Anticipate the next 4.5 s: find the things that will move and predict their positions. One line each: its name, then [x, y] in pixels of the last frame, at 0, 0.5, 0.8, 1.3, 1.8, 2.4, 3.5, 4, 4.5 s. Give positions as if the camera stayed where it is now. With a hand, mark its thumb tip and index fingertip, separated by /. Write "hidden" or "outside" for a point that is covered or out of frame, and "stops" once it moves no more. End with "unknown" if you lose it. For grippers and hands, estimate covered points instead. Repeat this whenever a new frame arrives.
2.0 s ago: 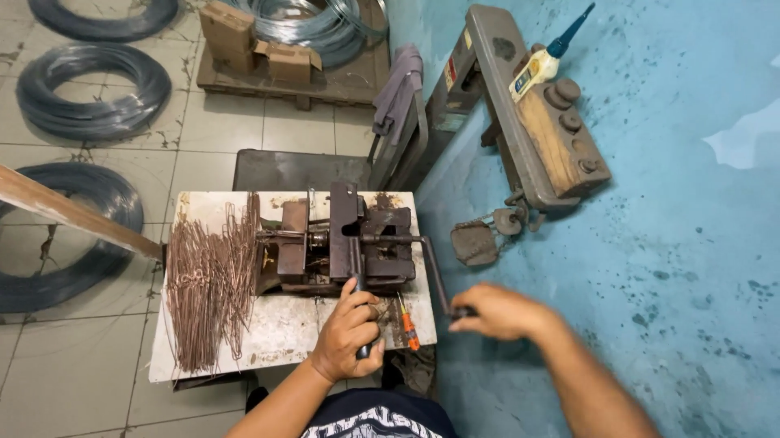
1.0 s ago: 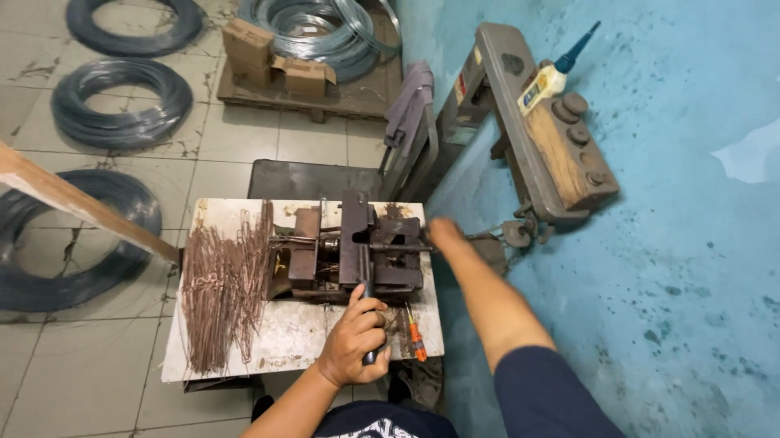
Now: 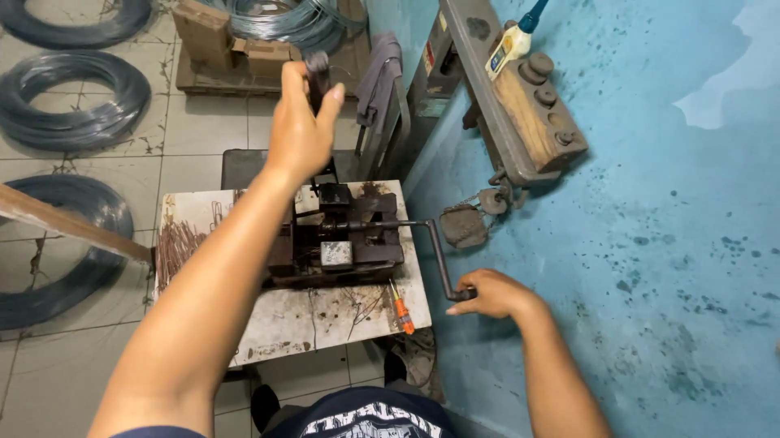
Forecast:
metal hand crank: [440, 259] [425, 246] [416, 231] stops
left hand: [338, 88]/[319, 83] [303, 97]/[299, 73] [252, 123]/[254, 107] [230, 277]/[234, 273] [226, 272]/[232, 269] [225, 267]/[226, 264] [230, 264]/[234, 264] [234, 257]/[233, 260] [226, 227]/[221, 231]
right hand: [449, 314]/[459, 295] [417, 290]/[430, 274] [421, 279]/[427, 260] [410, 287]/[414, 276] [413, 302]/[416, 293] [415, 306]/[418, 298] [416, 308]/[418, 301] [417, 311]/[419, 304] [420, 316]/[422, 308]

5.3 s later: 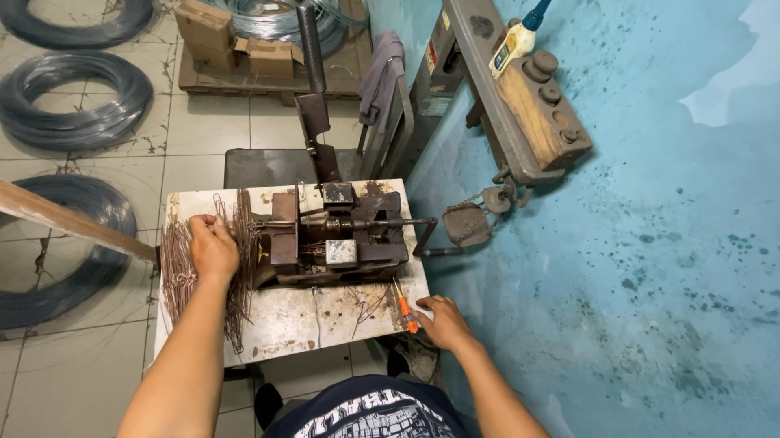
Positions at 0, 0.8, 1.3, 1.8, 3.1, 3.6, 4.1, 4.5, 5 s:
metal hand crank: [424, 237] [424, 237] [424, 237] [424, 237] [424, 237] [424, 237] [418, 228] [414, 221] [411, 232]
bent copper wire piece: [219, 214] [203, 198] [177, 194] [308, 249] [314, 227] [297, 224] hidden hidden hidden
left hand: [219, 223]/[216, 224] [201, 204]/[199, 200] [180, 194]/[179, 180] [289, 245]/[291, 233] [308, 243]/[304, 224] [298, 242]/[303, 234] [303, 249]/[302, 229] [294, 252]/[307, 208] [300, 255]/[309, 202]
right hand: [415, 313]/[417, 304] [412, 313]/[413, 303] [402, 308]/[399, 300] [351, 280]/[348, 269] [342, 241]/[344, 240] [364, 266]/[361, 263] [415, 238]/[422, 235] [413, 237]/[407, 198] [416, 253]/[417, 249]

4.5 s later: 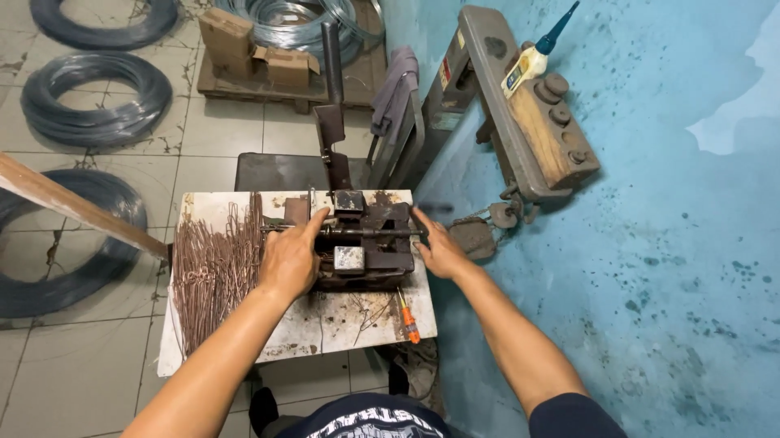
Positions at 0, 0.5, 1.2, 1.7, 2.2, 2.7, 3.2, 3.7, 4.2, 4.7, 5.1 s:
dark metal clamp lever: [335, 102] [335, 102] [336, 100] [355, 244] [357, 256] stops
metal hand crank: [423, 232] [419, 243] [417, 243] [419, 249] [443, 246] [419, 206] [431, 270] [418, 202] [437, 266] [418, 210] [427, 268]
left hand: [305, 257]/[320, 215] [310, 260]/[322, 208] [348, 70]/[324, 46] [389, 299]/[377, 291] [392, 341]/[376, 333] [384, 326]/[375, 331] stops
right hand: [420, 248]/[417, 210] [423, 264]/[424, 260] [403, 287]/[414, 252] [412, 297]/[413, 266] [475, 273]/[465, 255] [444, 203]/[423, 169] [450, 323]/[449, 310] [435, 169]/[431, 172] [460, 315]/[454, 300] [434, 203]/[419, 172] [441, 321]/[436, 297]

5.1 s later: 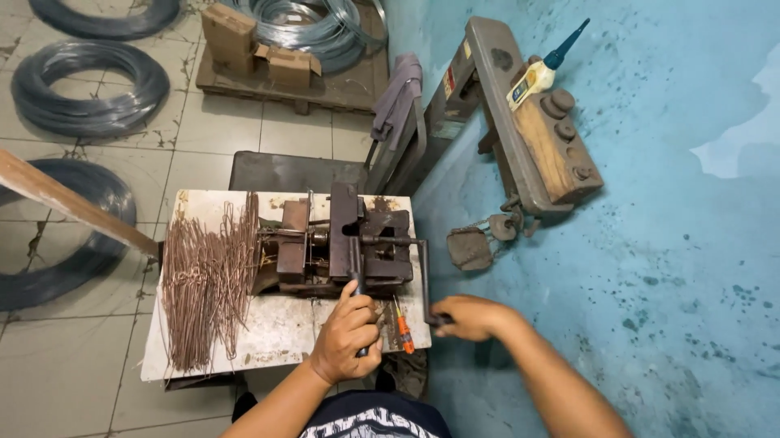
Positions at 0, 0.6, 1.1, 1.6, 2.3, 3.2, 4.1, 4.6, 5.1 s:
dark metal clamp lever: [356, 263] [357, 264] [356, 262] [356, 262] [360, 243] [344, 109] stops
metal hand crank: [425, 280] [417, 223] [443, 268] [425, 208] [439, 279] [437, 269] [435, 260] stops
left hand: [377, 339]/[367, 343] [379, 341]/[371, 344] [380, 337]/[370, 342] [381, 338]/[371, 343] [390, 305]/[378, 321] [336, 115]/[333, 90] [214, 279]/[219, 275] [213, 280]/[219, 276] [216, 270]/[224, 262]
right hand: [437, 335]/[432, 310] [435, 221]/[415, 191] [461, 319]/[459, 308] [429, 185]/[430, 166] [443, 336]/[448, 314] [419, 294]/[435, 281] [418, 296]/[433, 277] [420, 300]/[432, 279] [421, 301]/[433, 280]

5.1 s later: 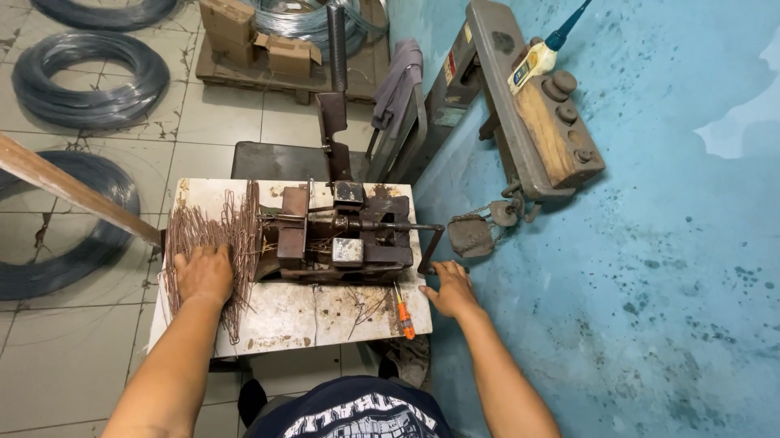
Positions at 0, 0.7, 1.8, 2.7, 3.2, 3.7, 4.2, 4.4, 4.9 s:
metal hand crank: [430, 249] [430, 249] [430, 249] [430, 249] [430, 249] [433, 239] [420, 219] [419, 233] [415, 248]
bent copper wire piece: hidden [230, 214] [332, 228] [326, 225] [315, 220] hidden hidden hidden hidden
left hand: [218, 261]/[226, 252] [231, 225]/[225, 226] [295, 224]/[291, 230] [320, 250]/[317, 225] [312, 248]/[314, 231] [313, 250]/[312, 230] [308, 255]/[316, 215] [310, 256]/[317, 216] [334, 131]/[317, 113]
right hand: [422, 289]/[434, 267] [422, 286]/[434, 265] [372, 237]/[368, 238] [349, 230]/[349, 231] [325, 288]/[323, 277] [427, 255]/[433, 250] [419, 247]/[419, 207] [416, 254]/[409, 235] [403, 303]/[414, 264]

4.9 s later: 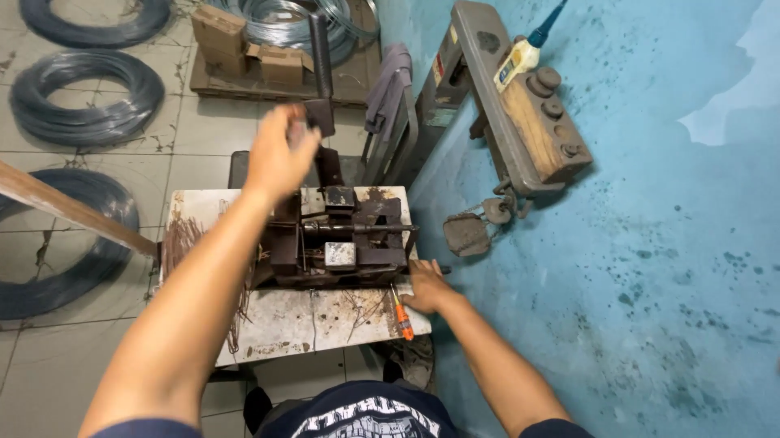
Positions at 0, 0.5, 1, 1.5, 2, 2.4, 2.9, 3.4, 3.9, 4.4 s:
dark metal clamp lever: [325, 96] [330, 96] [348, 251] stops
metal hand crank: [409, 249] [409, 249] [413, 259] [431, 199] [415, 247] [429, 220] [415, 243] [429, 197] [416, 252] [426, 190]
left hand: [319, 134]/[302, 117] [349, 58]/[325, 31] [381, 318]/[372, 307] [383, 325]/[369, 324] [377, 322]/[368, 326] stops
right hand: [399, 302]/[408, 263] [402, 298]/[409, 264] [415, 305]/[414, 282] [457, 180]/[467, 170] [413, 288]/[412, 267] [469, 227]/[470, 215] [412, 277]/[414, 273] [456, 180]/[462, 169] [417, 297]/[420, 287] [441, 161]/[444, 148]

